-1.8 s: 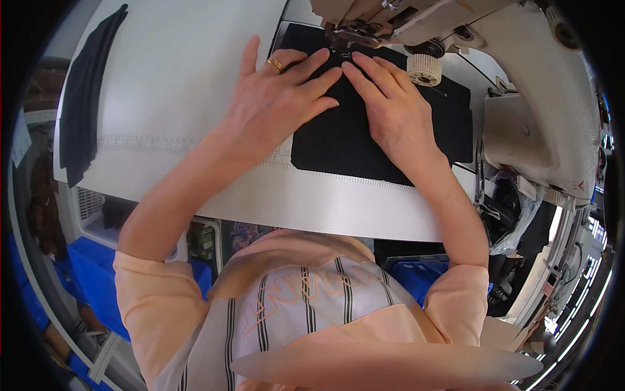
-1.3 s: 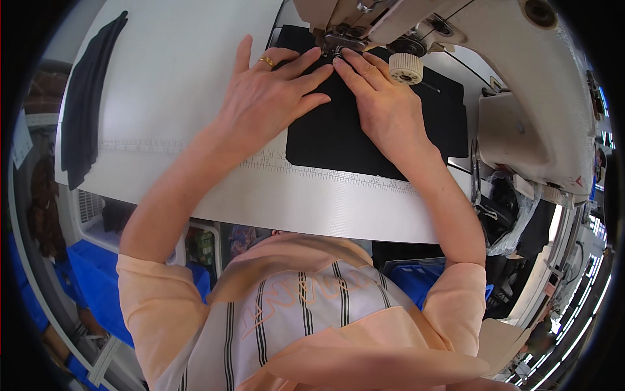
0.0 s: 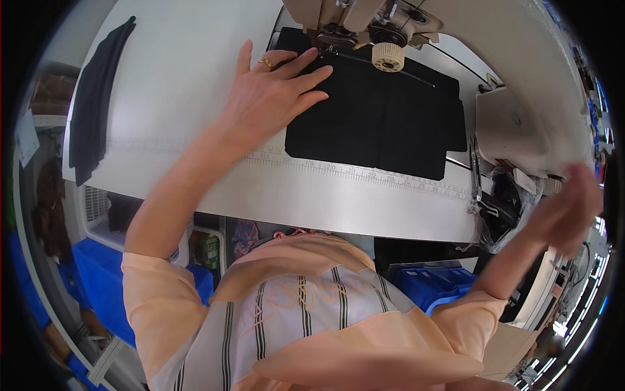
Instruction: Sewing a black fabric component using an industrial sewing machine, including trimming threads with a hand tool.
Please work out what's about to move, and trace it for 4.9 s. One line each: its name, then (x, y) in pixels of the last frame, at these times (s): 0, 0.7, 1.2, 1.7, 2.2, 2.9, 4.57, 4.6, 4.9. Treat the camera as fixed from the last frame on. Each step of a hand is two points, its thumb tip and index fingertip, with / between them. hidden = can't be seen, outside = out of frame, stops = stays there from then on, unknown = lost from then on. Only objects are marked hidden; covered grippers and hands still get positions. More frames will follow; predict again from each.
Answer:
black fabric panel with zipper: (371, 108) (366, 113) (365, 110) (373, 115) (374, 110) (314, 189) (321, 234) (322, 235) (313, 226)
metal thread snips: (475, 168) (475, 168) (475, 168) (475, 168) (475, 168) (475, 168) (318, 123) (314, 123) (416, 121)
left hand: (314, 95)/(323, 68) (312, 96)/(323, 69) (311, 93)/(322, 66) (314, 99)/(322, 70) (317, 101)/(326, 72) (323, 121)/(341, 88) (321, 225)/(330, 201) (319, 224)/(327, 199) (276, 189)/(264, 157)
right hand: (552, 162)/(566, 150) (598, 176)/(591, 171) (596, 192)/(590, 180) (589, 186)/(586, 174) (584, 215)/(589, 200) (357, 220)/(347, 215) (326, 135)/(334, 123) (324, 134)/(332, 122) (393, 131)/(405, 128)

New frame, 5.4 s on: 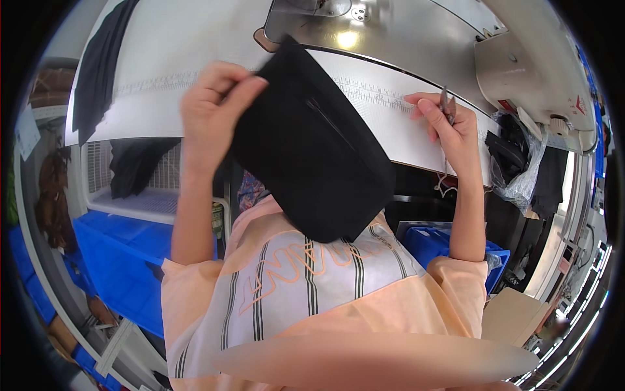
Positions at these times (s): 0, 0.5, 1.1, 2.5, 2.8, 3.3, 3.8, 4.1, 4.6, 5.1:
black fabric panel with zipper: (311, 147) (292, 142) (284, 143) (292, 139) (301, 142) (347, 113) (351, 105) (357, 109) (338, 124) (256, 134)
metal thread snips: (447, 108) (383, 115) (339, 117) (470, 105) stops
left hand: (258, 84)/(249, 81) (282, 121)/(277, 105) (295, 115)/(297, 103) (282, 108)/(292, 79) (292, 112)/(293, 88) (319, 98)/(325, 89) (320, 103)/(332, 89) (320, 105)/(331, 91) (313, 109)/(319, 98) (248, 69)/(261, 42)
right hand: (414, 105)/(409, 102) (364, 129)/(376, 99) (339, 127)/(348, 109) (368, 146)/(381, 122) (373, 94)/(385, 94) (410, 52)/(404, 44) (414, 45)/(406, 35) (427, 50)/(417, 38) (416, 74)/(406, 68) (334, 180)/(322, 176)

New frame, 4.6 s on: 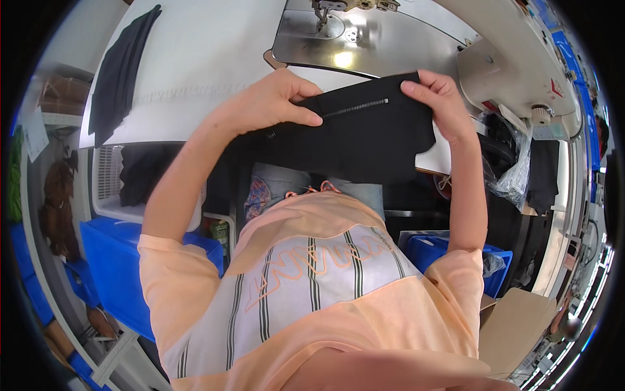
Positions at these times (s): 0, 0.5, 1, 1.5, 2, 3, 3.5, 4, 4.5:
black fabric panel with zipper: (337, 132) (265, 144) (260, 138) (265, 139) (302, 93) (306, 87) (297, 100) (301, 98) (293, 104)
left hand: (315, 118)/(319, 110) (258, 86)/(269, 62) (212, 83)/(207, 60) (216, 81)/(211, 74) (223, 89)/(224, 67) (214, 89)/(214, 71) (190, 99)/(204, 81) (294, 156)/(301, 138) (296, 160)/(305, 138)
right hand: (402, 84)/(394, 80) (335, 186)/(325, 184) (339, 173)/(326, 167) (351, 157)/(342, 150) (394, 70)/(386, 65) (412, 74)/(402, 65) (375, 167)/(372, 151) (379, 150)/(376, 137) (375, 160)/(371, 138)

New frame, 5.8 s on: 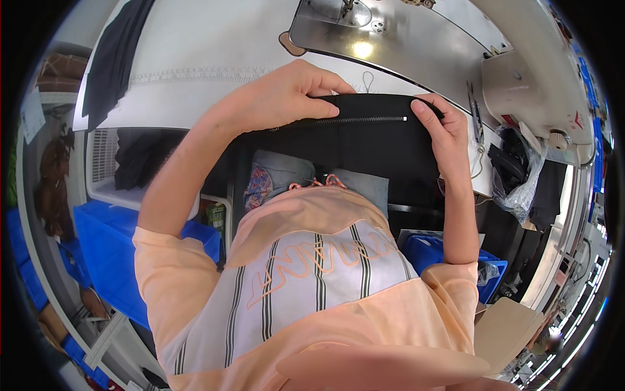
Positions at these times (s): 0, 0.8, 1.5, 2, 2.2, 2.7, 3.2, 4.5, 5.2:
black fabric panel with zipper: (342, 142) (354, 119) (355, 118) (354, 117) (356, 117) (353, 118) (347, 130) (239, 123) (257, 59)
metal thread snips: (476, 112) (476, 112) (476, 112) (476, 112) (476, 112) (483, 119) (439, 110) (472, 129) (472, 129)
left hand: (336, 115)/(353, 99) (336, 111)/(350, 87) (336, 116)/(351, 88) (337, 115)/(352, 89) (338, 112)/(352, 90) (337, 110)/(354, 91) (332, 111)/(351, 94) (193, 127)/(180, 110) (190, 140)/(185, 124)
right hand: (412, 105)/(406, 104) (396, 115)/(402, 98) (363, 140)/(354, 123) (369, 144)/(360, 134) (440, 118)/(444, 106) (481, 117)/(484, 103) (428, 123)/(440, 101) (323, 191)/(320, 184) (321, 192)/(318, 184)

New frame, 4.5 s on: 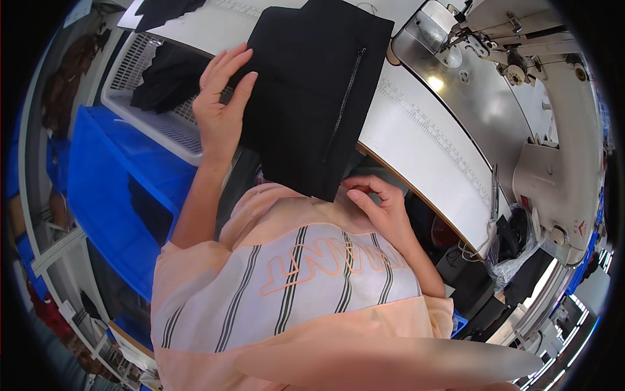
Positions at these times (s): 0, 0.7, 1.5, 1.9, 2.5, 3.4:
black fabric panel with zipper: (311, 96) (359, 47) stops
left hand: (255, 76)/(252, 53) (246, 87)/(249, 69) (447, 230)/(481, 241) (421, 224)/(440, 221) (407, 229)/(423, 228) (447, 238)/(470, 241)
right hand: (350, 194)/(348, 186) (347, 194)/(345, 185) (454, 251)/(453, 254) (394, 253)/(391, 256) (372, 260)/(369, 262) (429, 249)/(427, 250)

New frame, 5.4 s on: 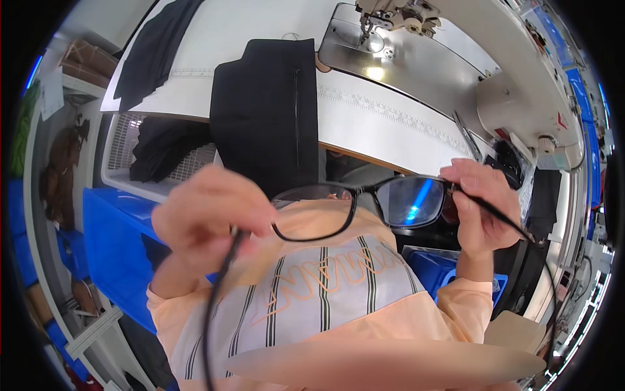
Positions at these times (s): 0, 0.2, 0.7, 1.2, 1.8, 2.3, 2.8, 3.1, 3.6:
black fabric panel with zipper: (267, 115) (267, 115) (267, 115) (267, 115) (267, 115) (378, 130) (369, 117) (371, 116) (370, 128)
black-framed eyeglasses: (363, 200) (359, 216) (371, 230) (546, 355) (534, 355) stops
left hand: (257, 226)/(261, 207) (232, 265)/(254, 228) (205, 272)/(244, 241) outside (227, 92)/(227, 73) (337, 124)/(351, 104) (348, 93)/(354, 87) (349, 95)/(354, 87) (360, 114)/(360, 112)
right hand: (441, 192)/(457, 181) (427, 204)/(449, 190) (448, 211)/(469, 191) (560, 307)/(579, 301) (319, 186)/(314, 185) (423, 84)/(419, 85) (435, 79)/(430, 71) (437, 82)/(432, 72) (427, 90)/(422, 79)

